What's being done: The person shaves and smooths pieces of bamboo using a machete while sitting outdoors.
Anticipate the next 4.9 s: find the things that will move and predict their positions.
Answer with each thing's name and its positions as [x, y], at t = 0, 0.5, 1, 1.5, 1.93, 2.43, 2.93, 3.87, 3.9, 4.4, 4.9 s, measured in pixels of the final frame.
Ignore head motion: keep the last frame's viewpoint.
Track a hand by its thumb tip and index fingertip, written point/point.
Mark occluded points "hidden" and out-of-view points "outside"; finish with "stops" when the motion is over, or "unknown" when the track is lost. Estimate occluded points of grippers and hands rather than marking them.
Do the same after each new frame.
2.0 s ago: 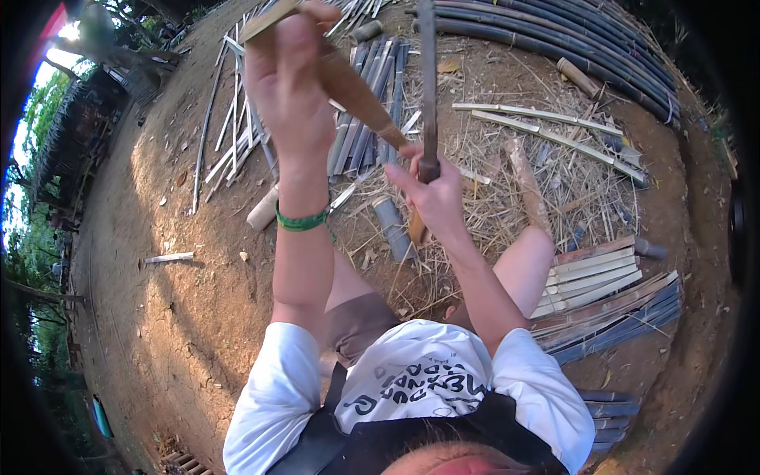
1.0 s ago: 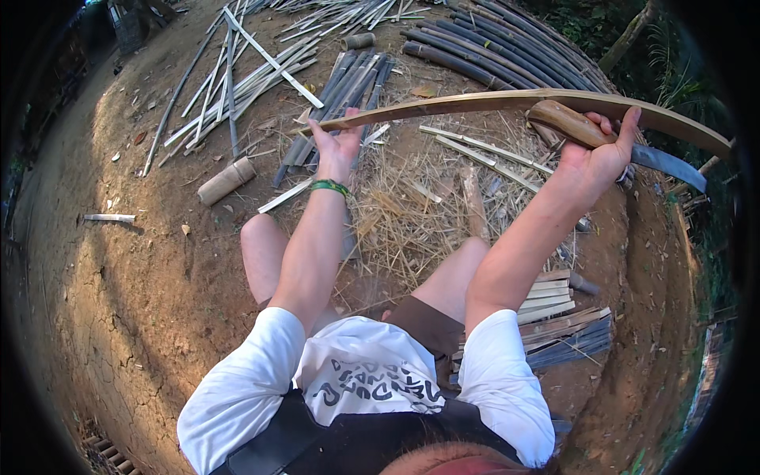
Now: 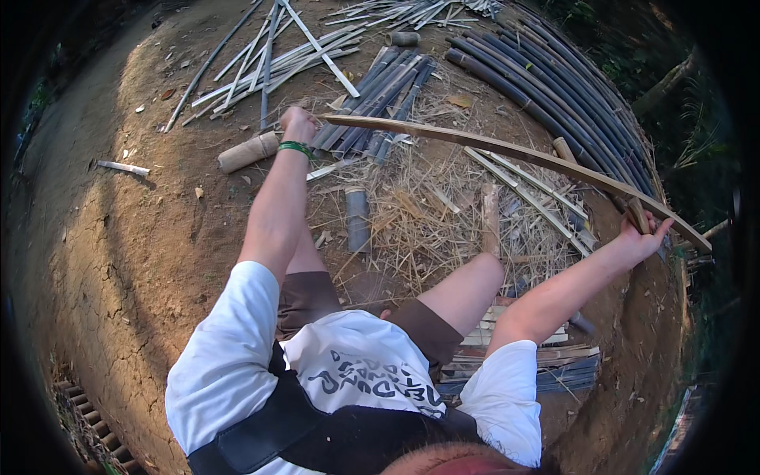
long split bamboo slat: [522, 153] [557, 168] [412, 99] [382, 90] [405, 103] [409, 99] [412, 92] [389, 116] [389, 116] [396, 114] [400, 105]
machete with wooden handle: [635, 214] [640, 225] [549, 191] [443, 198] [379, 125] [392, 172] [391, 208] [352, 141] [361, 150] [369, 138] [389, 173]
left hand: [289, 111]/[298, 115] [399, 123]/[426, 160] [269, 44]/[291, 55] [380, 31]/[367, 41] [396, 29]/[388, 59] [399, 24]/[385, 45] [407, 12]/[391, 40] [288, 53]/[359, 68] [284, 61]/[358, 71] [299, 71]/[368, 74] [314, 49]/[378, 63]
right hand: [671, 219]/[656, 224] [672, 230]/[662, 232] [575, 183]/[563, 183] [440, 204]/[426, 221] [387, 192]/[369, 219] [390, 194]/[381, 218] [393, 220]/[381, 243] [386, 210]/[376, 231] [383, 214]/[376, 233] [390, 210]/[381, 233] [390, 211]/[379, 232]

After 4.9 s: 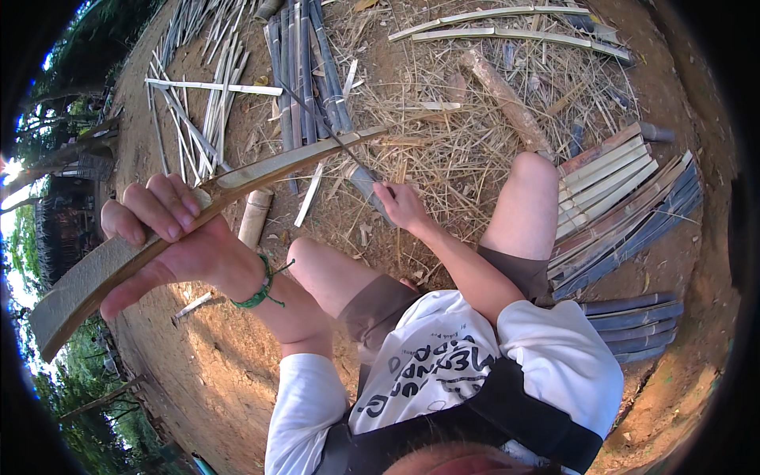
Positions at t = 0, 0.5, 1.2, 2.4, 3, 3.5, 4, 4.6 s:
long split bamboo slat: [214, 196] [189, 251] [268, 360] [292, 337] [272, 300] [229, 315] [239, 323] [250, 317]
machete with wooden handle: [344, 148] [390, 158] [242, 248] [337, 240] [350, 190] [394, 170] [237, 227] [367, 192]
left hand: [117, 330]/[141, 237] [98, 385]/[73, 305] outside/[221, 431] outside/[244, 422] outside/[206, 412] outside/[162, 390] [213, 463]/[134, 418] [228, 473]/[155, 388]
right hand: [376, 185]/[388, 205] [400, 180]/[409, 212] [352, 324]/[380, 319] [379, 267]/[391, 279] [372, 217]/[388, 239] [411, 193]/[419, 225] [354, 309]/[374, 299] [388, 213]/[404, 238]

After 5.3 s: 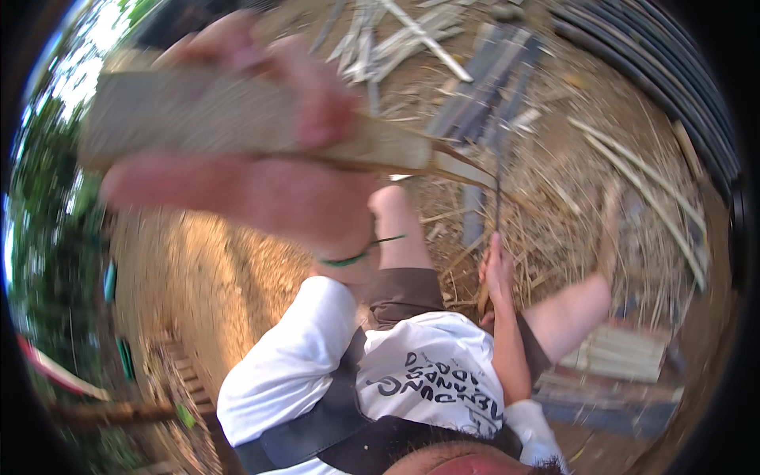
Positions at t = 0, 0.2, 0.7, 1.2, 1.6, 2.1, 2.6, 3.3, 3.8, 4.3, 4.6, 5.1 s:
long split bamboo slat: [344, 138] [245, 142] [295, 193] [320, 145] [316, 164] [321, 222] [310, 221] [379, 164] [384, 153] [390, 148] [388, 137] [395, 103]
machete with wooden handle: [498, 208] [470, 180] [474, 191] [486, 199] [499, 218] [498, 242] [483, 241] [477, 221] [484, 229] [483, 230] [492, 235] [486, 220]
left hand: [130, 243]/[214, 39] [159, 180]/[224, 87] [228, 199]/[218, 190] [232, 173]/[222, 171] [238, 191]/[223, 185] [243, 233]/[227, 212] [244, 231]/[283, 189] [200, 164]/[266, 138] [210, 125]/[268, 120] [217, 102]/[279, 105] [218, 76]/[290, 76] [226, 35]/[309, 22]
right hand: [497, 235]/[487, 264] [476, 234]/[466, 265] [482, 230]/[482, 250] [490, 238]/[488, 257] [499, 235]/[494, 260] [493, 244]/[492, 267] [482, 246]/[482, 256] [477, 235]/[474, 250] [484, 241]/[478, 263] [483, 245]/[476, 267] [488, 255]/[487, 279] [481, 238]/[470, 257]

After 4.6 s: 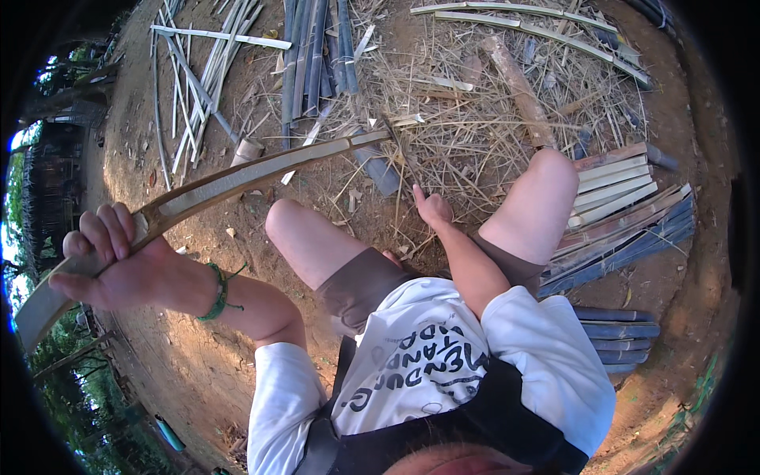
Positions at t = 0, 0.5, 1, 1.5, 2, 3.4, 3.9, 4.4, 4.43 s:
long split bamboo slat: [196, 196] [181, 158] [191, 119] [184, 146] [168, 210] [209, 202] [207, 193] [216, 204] [214, 203]
machete with wooden handle: [406, 164] [385, 159] [412, 148] [398, 158] [366, 167] [381, 158] [401, 164] stops
left hand: [52, 297]/[85, 237] [34, 258]/[65, 178] [37, 155]/[58, 122] [20, 252]/[46, 190] [30, 312]/[48, 264] [75, 371]/[81, 303] [71, 359]/[77, 293] [80, 317]/[94, 312] [77, 318]/[91, 310]
right hand: [414, 185]/[430, 205] [392, 179]/[396, 202] [410, 169]/[411, 196] [399, 176]/[404, 203] [374, 187]/[384, 207] [389, 177]/[403, 204] [406, 174]/[418, 200] [397, 182]/[406, 205] [401, 180]/[411, 204]

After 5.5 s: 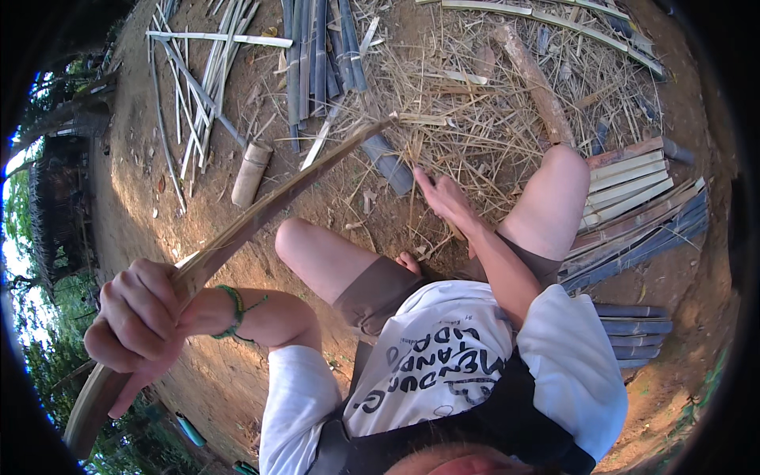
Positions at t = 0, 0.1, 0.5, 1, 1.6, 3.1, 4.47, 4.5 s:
long split bamboo slat: [223, 246] [228, 246] [227, 248] [231, 249] [214, 247] [195, 226] [689, 213] [688, 215]
machete with wooden handle: [407, 154] [391, 165] [419, 150] [398, 159] [427, 150] [417, 149] [523, 181] [523, 181]
left hand: [127, 424]/[136, 362] [127, 426]/[142, 371] [127, 430]/[150, 379] [126, 425]/[152, 375] [126, 429]/[118, 359] [113, 381]/[105, 298] [591, 204]/[588, 164] [581, 206]/[579, 169]
right hand: [418, 172]/[433, 204] [400, 186]/[419, 211] [425, 166]/[443, 194] [410, 183]/[428, 201] [438, 158]/[454, 187] [422, 177]/[433, 191] [683, 184]/[675, 171] [687, 189]/[679, 176]

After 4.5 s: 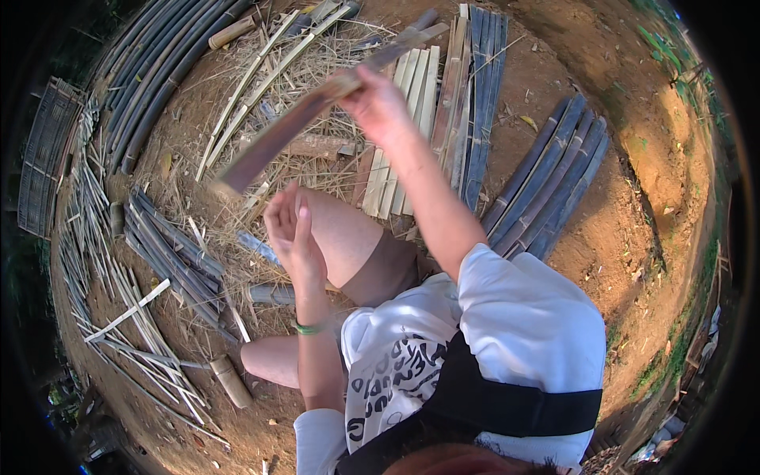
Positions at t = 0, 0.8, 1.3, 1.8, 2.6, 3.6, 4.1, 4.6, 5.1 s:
long split bamboo slat: [330, 93] [448, 125] [438, 131] [434, 126] [434, 126] [434, 126] [434, 126] [440, 142] [430, 122]
pruning saw with white and black handle: hidden hidden hidden [456, 181] [455, 173] [479, 163] [493, 163] [501, 136] [501, 136]
left hand: [298, 207]/[280, 192] [287, 249]/[283, 245] [339, 268]/[331, 264] [353, 254]/[342, 248] [362, 237]/[351, 229] [368, 240]/[356, 232] [365, 244]/[351, 236] [361, 250]/[348, 242] [360, 251]/[345, 242]
right hand: [360, 62]/[353, 66] [438, 135]/[451, 135] [433, 150]/[451, 151] [457, 162]/[459, 161] [461, 214]/[470, 211] [506, 225]/[513, 237] [499, 233]/[498, 241] [437, 194]/[458, 186] [441, 162]/[457, 162]

